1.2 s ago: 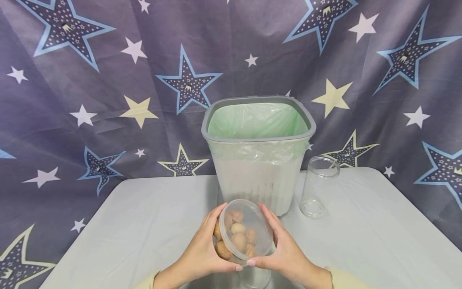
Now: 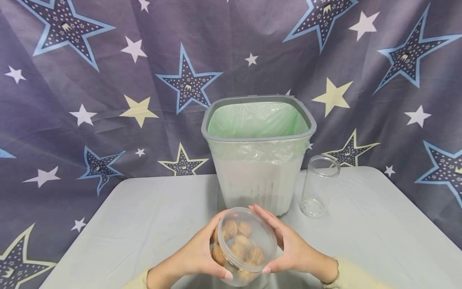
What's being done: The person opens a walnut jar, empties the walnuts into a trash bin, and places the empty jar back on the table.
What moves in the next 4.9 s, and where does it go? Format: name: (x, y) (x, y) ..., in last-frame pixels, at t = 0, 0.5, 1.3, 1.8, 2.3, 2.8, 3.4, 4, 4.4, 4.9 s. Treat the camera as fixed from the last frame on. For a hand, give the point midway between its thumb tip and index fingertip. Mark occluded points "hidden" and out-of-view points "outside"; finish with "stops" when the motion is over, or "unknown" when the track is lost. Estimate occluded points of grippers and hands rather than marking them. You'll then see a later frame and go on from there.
short clear plastic jar: (240, 250) (240, 254) (240, 257) (236, 238) (234, 229) (234, 228) (236, 229) (235, 230) (236, 234) (239, 243)
large translucent round lid: (248, 239) (247, 243) (248, 248) (243, 227) (242, 220) (242, 220) (244, 221) (243, 222) (244, 226) (247, 234)
bunch of walnuts: (238, 247) (238, 252) (238, 256) (235, 236) (232, 228) (232, 227) (233, 227) (232, 228) (233, 233) (237, 242)
left hand: (229, 240) (229, 243) (230, 246) (227, 230) (225, 224) (226, 225) (227, 226) (227, 226) (229, 230) (230, 234)
right hand: (254, 234) (254, 238) (255, 238) (258, 223) (254, 224) (252, 225) (250, 226) (249, 224) (250, 228) (254, 232)

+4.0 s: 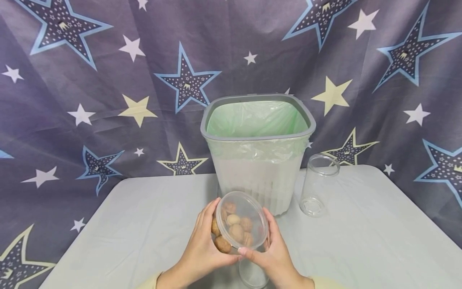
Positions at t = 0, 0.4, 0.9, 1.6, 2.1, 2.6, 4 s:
short clear plastic jar: (235, 229) (236, 234) (239, 242) (242, 251) (242, 255) (240, 254) (232, 246)
large translucent round lid: (243, 221) (244, 226) (246, 233) (248, 241) (247, 246) (247, 244) (286, 220)
bunch of walnuts: (232, 227) (233, 232) (236, 241) (240, 250) (240, 255) (239, 254) (231, 244)
left hand: (227, 225) (229, 229) (229, 234) (230, 242) (229, 247) (229, 244) (218, 237)
right hand: (248, 223) (250, 227) (253, 231) (257, 236) (258, 239) (257, 234) (291, 218)

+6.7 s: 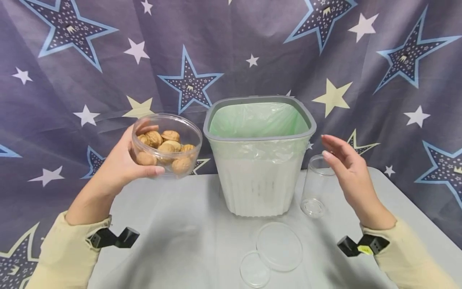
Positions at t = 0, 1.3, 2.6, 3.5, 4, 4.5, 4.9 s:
short clear plastic jar: (167, 145) (191, 92) (214, 88) (218, 90) (222, 89) stops
bunch of walnuts: (165, 149) (187, 95) (210, 92) (218, 100) (222, 100) (235, 105) (221, 103)
left hand: (155, 144) (181, 91) (205, 90) (209, 92) (212, 91) stops
right hand: (318, 144) (301, 116) stops

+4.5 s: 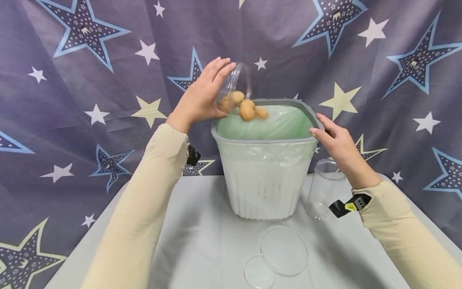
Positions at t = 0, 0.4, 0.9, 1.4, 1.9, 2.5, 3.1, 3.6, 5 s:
short clear plastic jar: (233, 89) (231, 89) (226, 89) (233, 95) (235, 94) (240, 94) (237, 94) (237, 93) (176, 130)
bunch of walnuts: (243, 107) (229, 105) (224, 104) (233, 111) (235, 110) (238, 111) hidden hidden hidden
left hand: (224, 91) (223, 93) (219, 93) (224, 98) (225, 97) (230, 98) (228, 98) (228, 99) (166, 135)

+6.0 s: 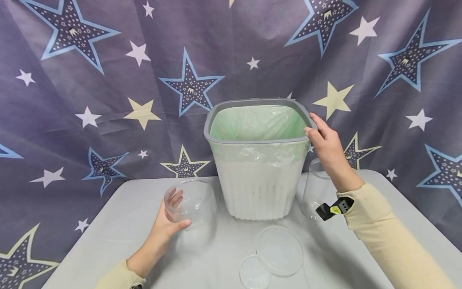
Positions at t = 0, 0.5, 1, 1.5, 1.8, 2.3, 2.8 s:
short clear plastic jar: (191, 206) (198, 224) (200, 227) (203, 228) (204, 230) stops
left hand: (179, 204) (187, 218) (189, 220) (191, 223) (193, 225) (192, 230) (191, 232)

